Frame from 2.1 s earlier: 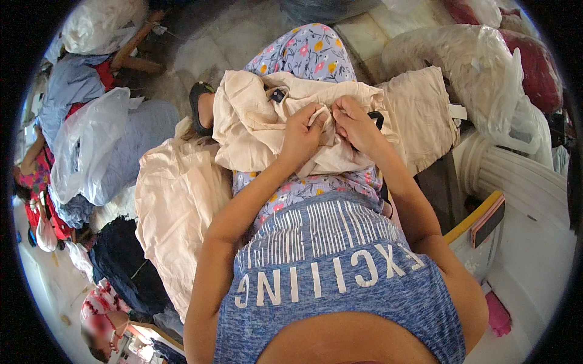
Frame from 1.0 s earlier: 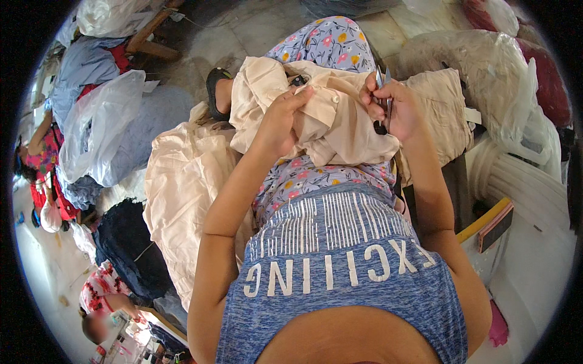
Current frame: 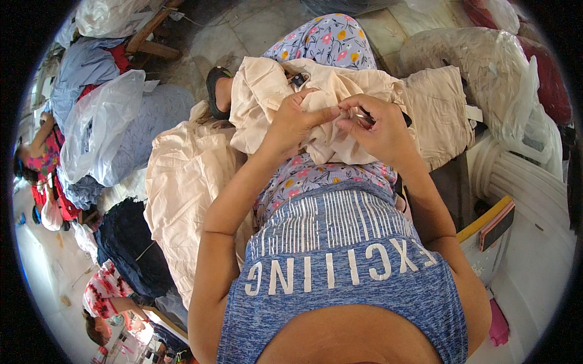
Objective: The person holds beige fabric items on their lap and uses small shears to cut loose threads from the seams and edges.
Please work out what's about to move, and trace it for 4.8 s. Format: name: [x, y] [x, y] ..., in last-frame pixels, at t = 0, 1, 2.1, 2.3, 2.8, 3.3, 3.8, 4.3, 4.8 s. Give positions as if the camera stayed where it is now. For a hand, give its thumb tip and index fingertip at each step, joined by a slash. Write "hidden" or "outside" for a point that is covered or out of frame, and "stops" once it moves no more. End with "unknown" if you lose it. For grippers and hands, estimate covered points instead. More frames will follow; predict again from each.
small red-handled thread shears: [363, 116] [378, 124] hidden hidden [367, 98] [380, 97] [365, 119] [387, 118] [404, 114]
left hand: [338, 112]/[337, 98] [351, 106]/[348, 105] [354, 108]/[350, 106] [353, 108]/[350, 105] [347, 106]/[344, 105] [325, 123]/[327, 112] [327, 101]/[333, 93] [341, 109]/[334, 92] [351, 113]/[331, 81]
right hand: [347, 121]/[348, 110] [368, 102]/[364, 105] [361, 106]/[364, 109] [359, 105]/[362, 107] [356, 98]/[357, 93] [366, 94]/[367, 92] [344, 124]/[347, 110] [377, 103]/[370, 103] [410, 88]/[398, 92]

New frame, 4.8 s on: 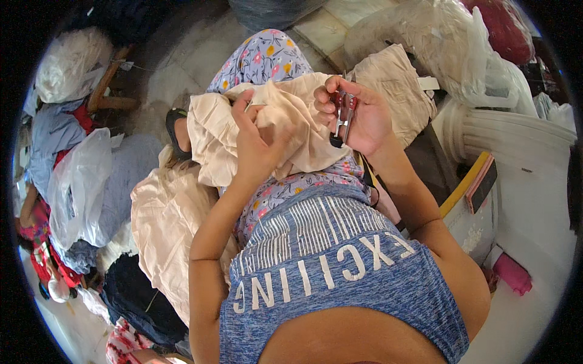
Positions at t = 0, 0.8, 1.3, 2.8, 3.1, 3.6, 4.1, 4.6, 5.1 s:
beige garment: [278, 123] [275, 109] [275, 109] [275, 109] [275, 109] [279, 131] [270, 97] [201, 17] [83, 65]
small red-handled thread shears: [344, 109] [296, 134] [291, 133] [287, 129] [314, 130] [285, 89] [294, 16] [278, 48] [216, 258]
left hand: [294, 123]/[269, 98] [296, 150]/[293, 153] [292, 147]/[292, 151] [288, 147]/[290, 150] [301, 152]/[299, 144] [251, 148]/[240, 109] [254, 142]/[235, 110] unknown
right hand: [345, 82]/[333, 89] [469, 105]/[469, 98] [481, 220]/[484, 219] [489, 162]/[496, 158] [306, 140]/[297, 126] [268, 108]/[268, 117] [261, 29]/[252, 40] unknown

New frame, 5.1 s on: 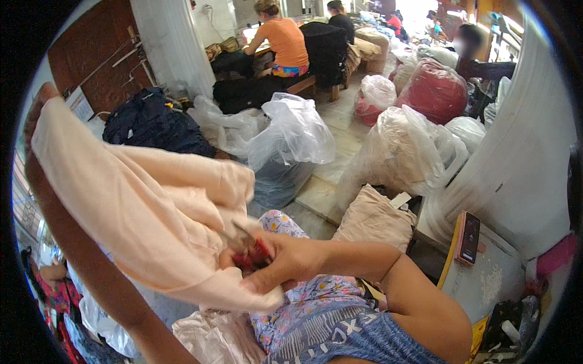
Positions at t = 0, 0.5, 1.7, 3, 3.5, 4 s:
beige garment: [155, 214] [249, 240] [279, 267] [283, 280] stops
small red-handled thread shears: [251, 250] [316, 223] [327, 251] [317, 271] stops
left hand: [110, 150]/[113, 144] [215, 163]/[216, 153] [295, 279]/[309, 284] [310, 277]/[314, 282] stops
right hand: [241, 291]/[220, 275] [300, 230]/[307, 228] [317, 258]/[320, 259] [318, 271]/[325, 274] stops

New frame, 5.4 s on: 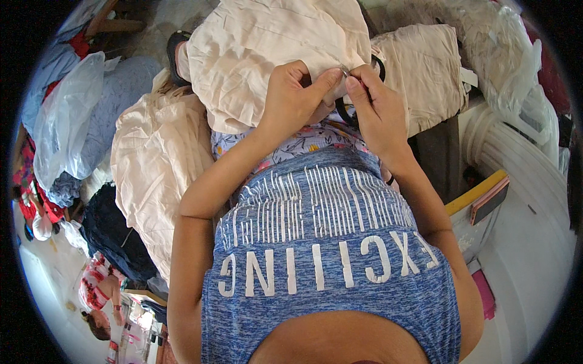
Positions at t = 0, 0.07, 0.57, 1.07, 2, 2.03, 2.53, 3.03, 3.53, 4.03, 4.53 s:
small red-handled thread shears: [347, 74] [347, 73] [349, 72] [350, 73] [369, 57] [367, 57] [346, 78] [347, 73] [347, 73] [348, 74] [359, 78]
left hand: [336, 73]/[325, 88] [337, 73]/[326, 88] [333, 81]/[333, 76] [334, 81]/[335, 77] [339, 85]/[330, 90] [339, 84]/[330, 89] [334, 75]/[329, 80] [337, 75]/[326, 88] [338, 76]/[323, 93] [337, 78]/[324, 96] [336, 74]/[332, 79]
right hand: [351, 82]/[352, 83] [351, 81]/[352, 82] [352, 79]/[354, 81] [352, 79]/[356, 81] [358, 57]/[356, 47] [357, 56]/[356, 45] [351, 85]/[352, 85] [351, 79]/[355, 82] [351, 81]/[356, 81] [351, 81]/[355, 82] [352, 82]/[354, 72]

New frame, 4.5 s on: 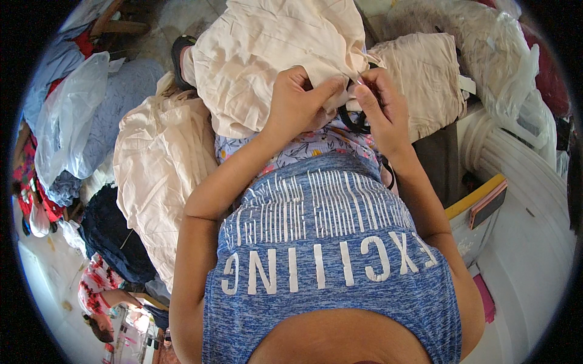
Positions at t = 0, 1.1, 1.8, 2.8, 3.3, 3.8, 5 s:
small red-handled thread shears: [361, 86] [361, 104] [348, 74] [350, 77] [370, 88] [368, 65] [350, 74]
right hand: [354, 90]/[356, 80] [356, 101]/[349, 81] [351, 81]/[352, 81] [351, 81]/[352, 84] [356, 80]/[357, 73] [354, 62]/[359, 50] [349, 81]/[354, 77]

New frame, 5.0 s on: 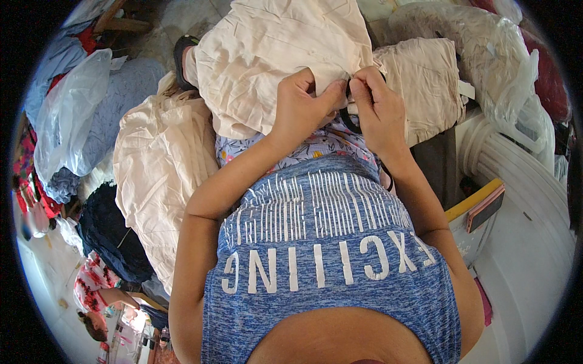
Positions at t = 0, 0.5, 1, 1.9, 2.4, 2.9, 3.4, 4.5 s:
small red-handled thread shears: [353, 78] [365, 94] [372, 87] [349, 74] [350, 76] [352, 80] [371, 87] [350, 83]
left hand: [340, 85]/[336, 87] [340, 79]/[341, 79] [340, 83]/[337, 80] [340, 79]/[336, 81] [339, 86]/[336, 82] [343, 83]/[342, 87] [342, 79]/[337, 75] [339, 78]/[335, 75]

